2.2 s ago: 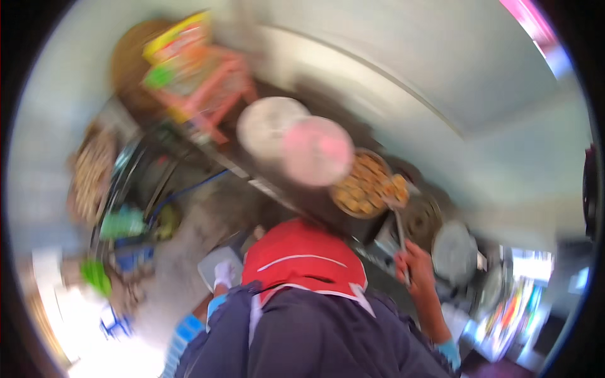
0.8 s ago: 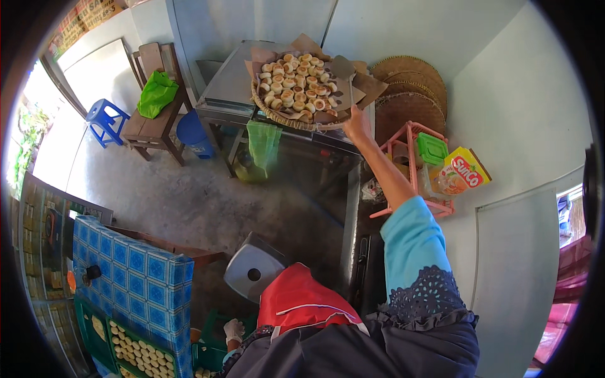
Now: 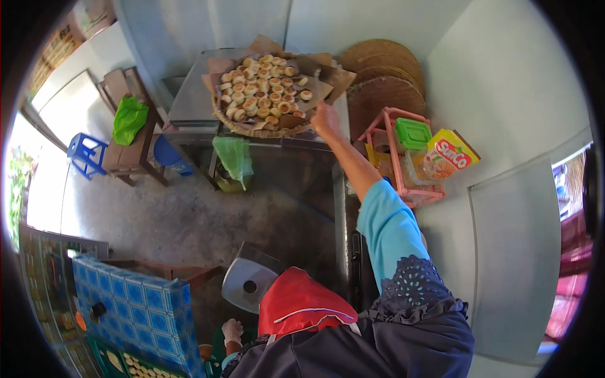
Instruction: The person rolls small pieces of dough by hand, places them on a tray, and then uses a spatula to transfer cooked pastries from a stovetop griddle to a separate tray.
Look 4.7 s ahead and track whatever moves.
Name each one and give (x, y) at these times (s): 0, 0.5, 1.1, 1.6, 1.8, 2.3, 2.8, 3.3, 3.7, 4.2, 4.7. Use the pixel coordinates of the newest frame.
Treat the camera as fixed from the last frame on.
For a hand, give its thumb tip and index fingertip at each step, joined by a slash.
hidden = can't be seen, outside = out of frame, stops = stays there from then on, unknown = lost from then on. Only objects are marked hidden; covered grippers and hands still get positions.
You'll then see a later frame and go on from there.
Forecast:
metal spatula: (316, 83) (343, 106) hidden hidden hidden hidden hidden hidden hidden hidden hidden
green tray of dough rounds: (149, 369) (149, 369) (149, 369) (149, 369) (149, 369) (159, 371) outside outside outside outside (399, 363)
left hand: (234, 319)/(235, 319) (228, 298)/(228, 300) (308, 247)/(304, 250) (379, 334)/(376, 329) (375, 345)/(372, 341) outside/(328, 375) outside outside outside outside (391, 360)/(395, 351)
right hand: (317, 116)/(319, 109) (298, 185)/(308, 164) (312, 367)/(310, 367) (268, 354)/(268, 351) (219, 362)/(221, 358) (179, 358)/(178, 355) (225, 370)/(223, 366) outside outside outside outside

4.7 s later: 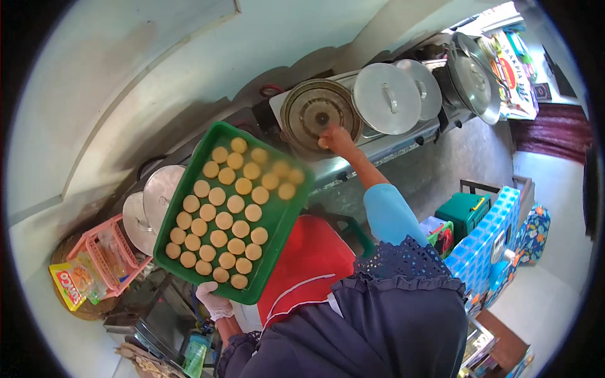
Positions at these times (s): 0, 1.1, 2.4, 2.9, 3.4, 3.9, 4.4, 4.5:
green tray of dough rounds: (233, 212) (245, 211) (247, 221) stops
pale dough round: hidden (282, 138) (300, 145) stops
pale dough round: hidden hidden hidden (273, 165) (289, 133) stops
left hand: (212, 283)/(209, 264) (224, 273)/(219, 251) (232, 279)/(226, 257) (234, 285)/(228, 265) (234, 287)/(228, 266) (233, 287)/(228, 269) (233, 284)/(229, 264) (233, 284)/(228, 264)
right hand: (324, 140)/(323, 136) (287, 141)/(287, 134) (288, 175)/(283, 170) (286, 163)/(286, 157) (298, 130)/(296, 124) (320, 140)/(320, 136) (323, 145)/(323, 143) (322, 145)/(322, 142)

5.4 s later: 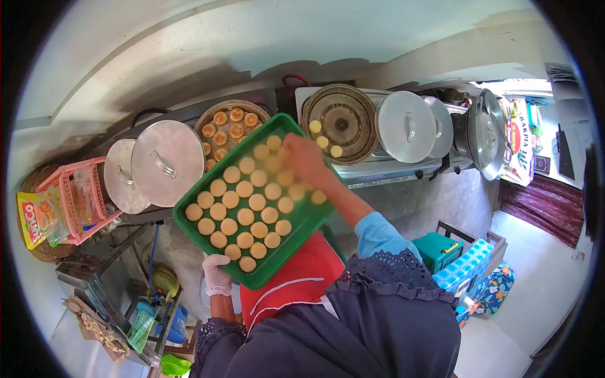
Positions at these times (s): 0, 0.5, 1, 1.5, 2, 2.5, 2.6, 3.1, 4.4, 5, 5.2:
pale dough round: hidden (288, 150) (287, 148) (324, 112) (319, 111) stops
pale dough round: hidden hidden hidden hidden hidden hidden hidden (279, 143) (329, 100) (333, 99) (328, 99)
right hand: (289, 157)/(288, 147) (289, 156)/(292, 141) (288, 152)/(287, 141) (326, 110)/(328, 105) (323, 109)/(326, 104) (324, 110)/(326, 103) (319, 109)/(319, 102) (283, 142)/(279, 131) (322, 110)/(324, 107) (334, 99)/(335, 93) (285, 133)/(286, 127)

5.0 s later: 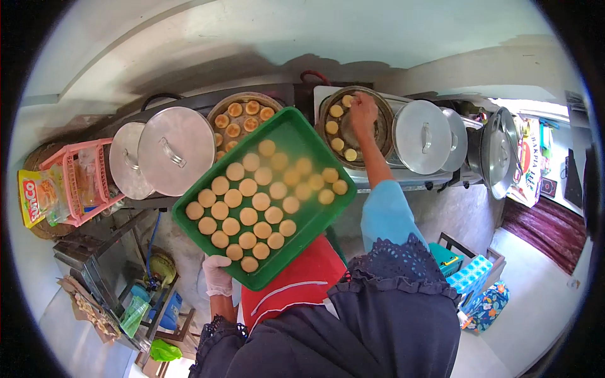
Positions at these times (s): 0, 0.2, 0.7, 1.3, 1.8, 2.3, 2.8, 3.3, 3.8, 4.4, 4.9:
green tray of dough rounds: (264, 198) (264, 197) (276, 196) (279, 195) (273, 196) (274, 195) (278, 197) (274, 193) stops
pale dough round: hidden hidden (284, 148) (365, 104) (359, 101) stops
pale dough round: hidden hidden hidden hidden hidden hidden (310, 156) (372, 108) stops
left hand: (225, 261)/(221, 234) (227, 260)/(222, 231) (233, 253)/(230, 223) (234, 255)/(231, 226) (232, 258)/(229, 230) (232, 252)/(231, 227) (233, 252)/(233, 226) (230, 256)/(231, 231) (230, 256)/(230, 233) (228, 254)/(228, 229) (228, 250)/(229, 224)
right hand: (350, 100)/(350, 94) (298, 132)/(299, 126) (284, 153)/(288, 141) (362, 104)/(369, 103) (362, 101)/(366, 99) (316, 146)/(311, 136) (316, 154)/(322, 148) (372, 111)/(375, 107) (363, 106)/(363, 105) (370, 112)/(371, 109) (333, 147)/(328, 138)

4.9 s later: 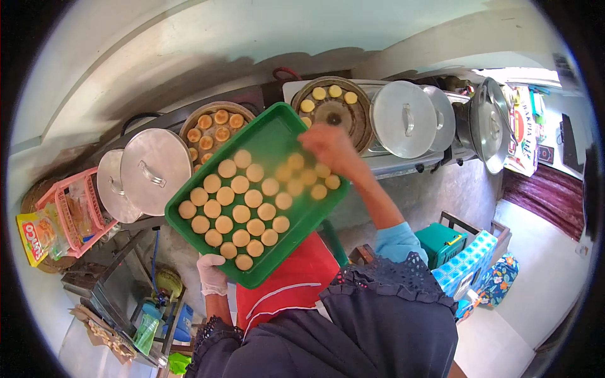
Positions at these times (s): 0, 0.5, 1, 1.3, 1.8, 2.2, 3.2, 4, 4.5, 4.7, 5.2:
pale dough round: hidden (311, 167) (359, 113) stops
pale dough round: hidden hidden hidden hidden hidden hidden hidden hidden (285, 181) (302, 162) (347, 146)
right hand: (312, 143)/(307, 134) (312, 169)/(313, 162) (361, 114)/(360, 107) (366, 113)/(365, 111) (365, 114)/(364, 110) (361, 109)/(354, 99) (366, 114)/(365, 111) (330, 135)/(319, 123) (285, 182)/(283, 175) (309, 163)/(312, 153) (349, 143)/(351, 142)

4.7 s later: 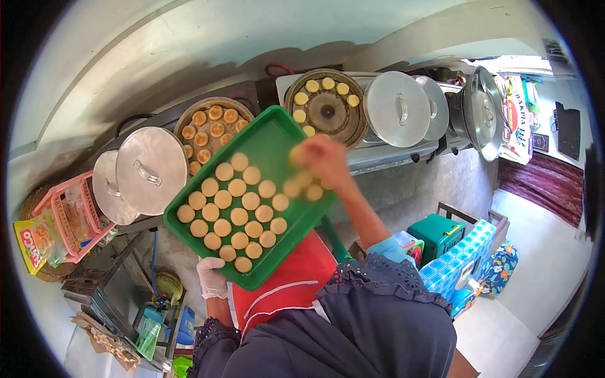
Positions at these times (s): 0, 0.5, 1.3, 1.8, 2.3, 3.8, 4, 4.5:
pale dough round: (298, 155) (343, 139) stops
pale dough round: hidden hidden (303, 174) (358, 128) stops
right hand: (305, 155)/(308, 145) (344, 136)/(347, 135) (310, 182)/(306, 176) (357, 129)/(361, 125) (359, 131)/(356, 127) (359, 116)/(357, 113) (371, 113)/(368, 110) (366, 126)/(365, 123)

